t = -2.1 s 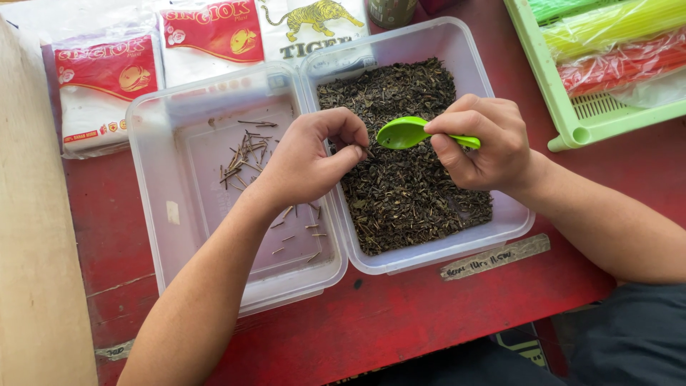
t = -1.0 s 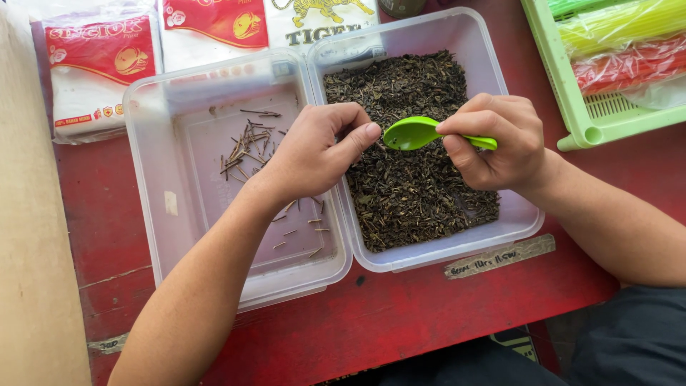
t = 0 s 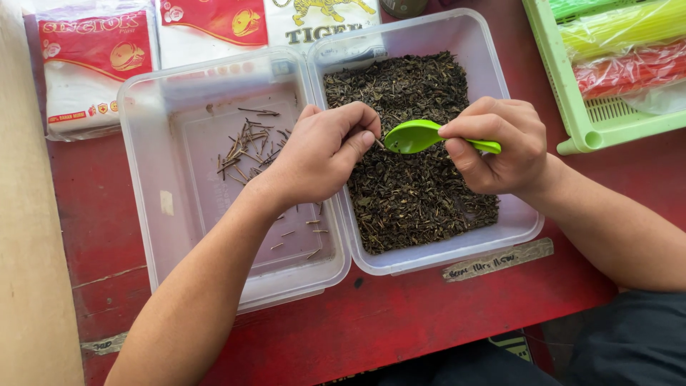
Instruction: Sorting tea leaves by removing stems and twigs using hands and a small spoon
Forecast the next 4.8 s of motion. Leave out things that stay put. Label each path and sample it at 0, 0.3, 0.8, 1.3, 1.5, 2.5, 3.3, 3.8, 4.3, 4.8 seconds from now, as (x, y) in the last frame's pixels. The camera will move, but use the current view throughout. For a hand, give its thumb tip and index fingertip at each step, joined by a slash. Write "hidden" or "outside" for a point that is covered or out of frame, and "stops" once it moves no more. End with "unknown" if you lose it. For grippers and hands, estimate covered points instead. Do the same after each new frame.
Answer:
left hand: (372, 136)/(376, 142) (374, 135)/(373, 141) (382, 129)/(365, 152) (378, 148)/(374, 150) (372, 152)/(373, 151) (378, 157)/(381, 151) (389, 154)/(376, 160) (381, 132)/(350, 167) (376, 132)/(352, 171) (378, 135)/(365, 169)

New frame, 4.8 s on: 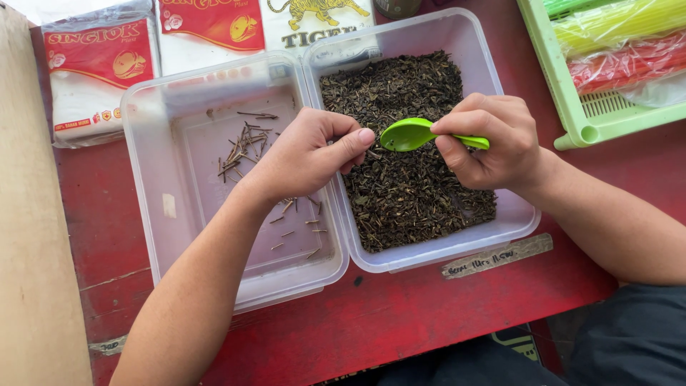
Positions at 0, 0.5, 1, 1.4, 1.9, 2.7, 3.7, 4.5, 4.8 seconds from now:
small green plastic spoon: (420, 132) (420, 132) (420, 132) (420, 132) (421, 131) (422, 132) (440, 121) (420, 130) (413, 124)
left hand: (372, 134)/(361, 168) (377, 151)/(372, 159) (366, 152)/(366, 150) (365, 155)/(370, 144) (365, 130)/(374, 126) (373, 128)/(360, 152) (279, 175)/(274, 189) (348, 149)/(340, 136) (348, 153)/(343, 132)
right hand: (437, 135)/(435, 130) (436, 135)/(434, 130) (437, 135)/(434, 130) (436, 135)/(433, 131) (438, 133)/(434, 130) (437, 131)/(436, 130) (466, 108)/(459, 109) (448, 151)/(429, 132) (440, 141)/(423, 124)

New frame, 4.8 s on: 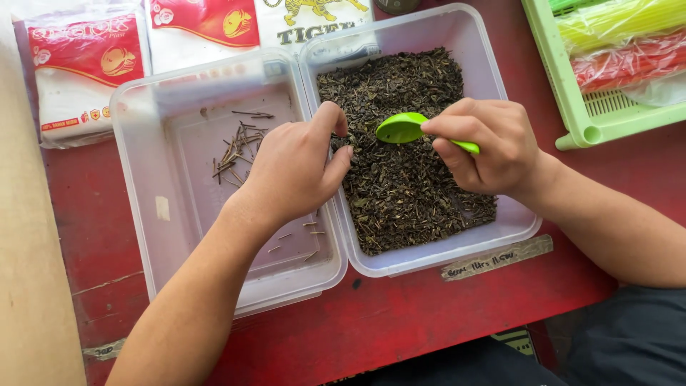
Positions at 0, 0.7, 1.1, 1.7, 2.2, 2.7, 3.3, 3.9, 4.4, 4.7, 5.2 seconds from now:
small green plastic spoon: (414, 127) (439, 111) (419, 122) (421, 129) (424, 116) (427, 121) (411, 110) (433, 139) (430, 138) (454, 108) (437, 103)
left hand: (347, 154)/(341, 133) (348, 155)/(341, 140) (347, 155)/(346, 135) (347, 151)/(347, 130) (349, 154)/(347, 138) (347, 153)/(335, 149) (352, 153)/(337, 147) (362, 144)/(337, 149) (359, 145)/(334, 150) (356, 133)/(328, 150) (352, 126)/(329, 141)
right hand: (441, 145)/(423, 127) (451, 122)/(449, 108) (425, 138)/(424, 130) (426, 118)/(423, 123) (438, 112)/(436, 109) (448, 130)/(441, 122) (425, 112)/(414, 111) (460, 168)/(434, 148) (452, 165)/(431, 142) (465, 87)/(471, 98) (446, 73)/(451, 81)

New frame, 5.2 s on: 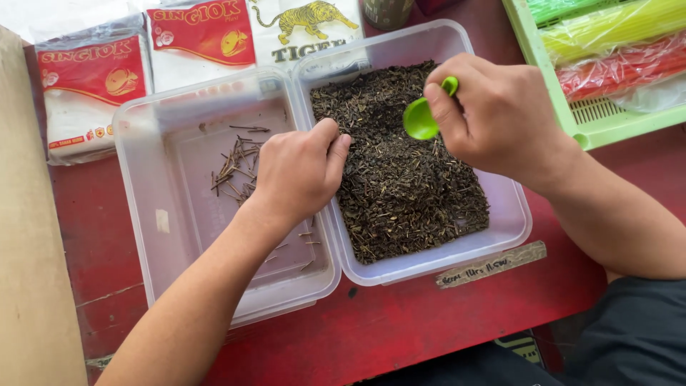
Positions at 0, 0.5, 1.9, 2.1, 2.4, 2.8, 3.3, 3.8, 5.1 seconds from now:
small green plastic spoon: (424, 114) (380, 138) (414, 118) (429, 121) (427, 121) (423, 126) stops
left hand: (345, 137)/(323, 152) (352, 153)/(329, 157) (358, 126)/(345, 143) (356, 125)/(346, 145) (350, 124)/(354, 132) (362, 135)/(353, 152) (356, 136)/(353, 152) (359, 149)/(357, 152) (362, 135)/(341, 161)
right hand: (431, 85)/(437, 92) (393, 137)/(395, 134) (432, 107)/(430, 107) (452, 120)/(445, 116) (451, 120)/(437, 116) (443, 126)/(433, 120) (446, 126)/(434, 119) (448, 128)/(435, 120) (438, 127)/(429, 122)

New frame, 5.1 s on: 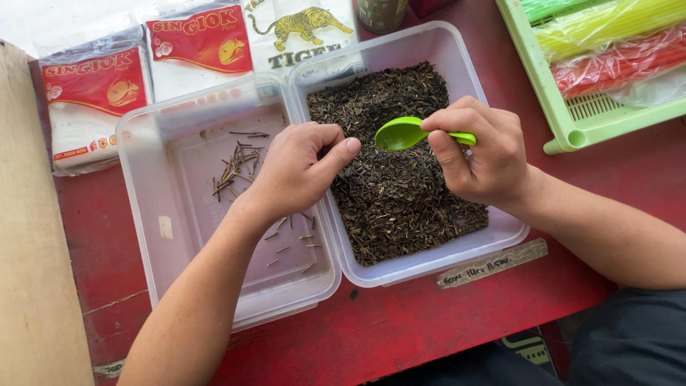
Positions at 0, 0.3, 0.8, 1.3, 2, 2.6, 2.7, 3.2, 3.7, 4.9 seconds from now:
small green plastic spoon: (413, 132) (412, 132) (415, 133) (418, 135) (424, 126) (447, 103) (436, 118) (423, 117) (415, 129) (395, 123)
left hand: (356, 139)/(338, 165) (357, 139)/(337, 166) (352, 148)/(348, 156) (303, 167)/(295, 171) (341, 167)/(326, 169) (364, 162)/(333, 171) (364, 164)/(337, 174) (368, 179)/(346, 182) (354, 173)/(342, 179) (354, 167)/(355, 162)
right hand: (430, 129)/(422, 125) (430, 128)/(423, 126) (437, 131)/(426, 127) (439, 131)/(427, 127) (451, 121)/(435, 117) (453, 73)/(460, 81) (439, 89)/(446, 96) (434, 116)/(434, 112) (412, 128)/(416, 127) (422, 156)/(400, 134)

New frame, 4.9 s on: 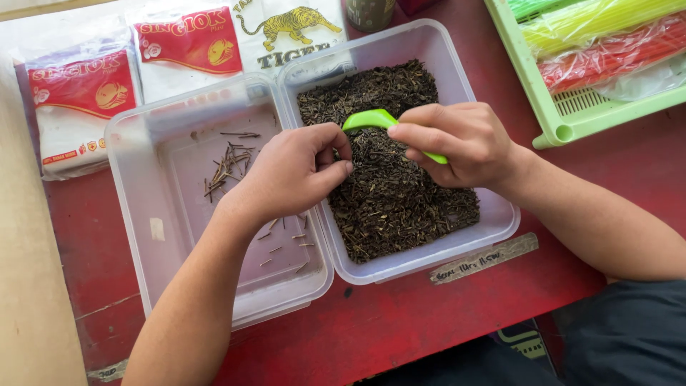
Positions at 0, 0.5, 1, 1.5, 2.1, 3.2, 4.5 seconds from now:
small green plastic spoon: (384, 121) (392, 127) (402, 86) (398, 111) (387, 135) (421, 139) (374, 184)
left hand: (346, 166)/(346, 161) (337, 159)/(340, 156) (338, 158)/(341, 157) (338, 154)/(342, 155) (343, 154)/(345, 151) (337, 153)/(349, 139) (333, 150)/(340, 149)
right hand: (411, 153)/(390, 132) (412, 150)/(395, 134) (404, 105)/(401, 95) (404, 114)/(399, 114) (408, 146)/(391, 141) (451, 178)/(427, 151) (389, 191)/(379, 182)

